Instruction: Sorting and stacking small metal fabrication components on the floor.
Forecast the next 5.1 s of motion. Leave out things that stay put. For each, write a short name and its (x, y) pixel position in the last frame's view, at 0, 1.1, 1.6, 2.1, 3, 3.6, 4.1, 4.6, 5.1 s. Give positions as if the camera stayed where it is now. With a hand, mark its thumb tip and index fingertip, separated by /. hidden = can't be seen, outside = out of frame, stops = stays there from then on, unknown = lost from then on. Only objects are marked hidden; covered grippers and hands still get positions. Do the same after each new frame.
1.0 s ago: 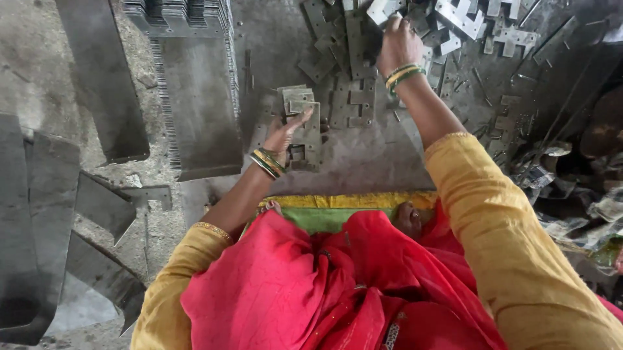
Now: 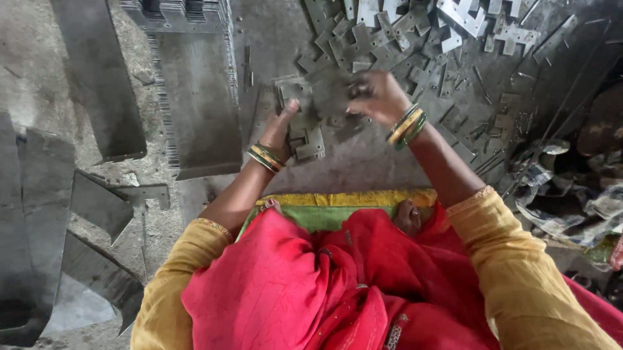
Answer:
notched metal hinge plate: hidden (385, 30) (319, 94) (294, 91) hidden hidden hidden hidden hidden
notched metal hinge plate: hidden hidden hidden (384, 9) (327, 88) hidden hidden hidden hidden
notched metal hinge plate: hidden hidden hidden hidden (372, 31) (347, 45) (300, 117) hidden hidden
left hand: (295, 100)/(303, 102) (301, 105)/(314, 115) (294, 98)/(317, 104) (281, 91)/(296, 88) (293, 104)/(311, 103) (293, 104)/(313, 108) (297, 110)/(307, 110) (277, 100)/(302, 101) (282, 104)/(306, 104)
right hand: (355, 82)/(356, 72) (418, 42)/(411, 30) (370, 55)/(373, 36) (376, 45)/(375, 25) (361, 92)/(358, 78) (373, 57)/(370, 48) (341, 56)/(332, 39) (359, 34)/outside (355, 49)/(344, 38)

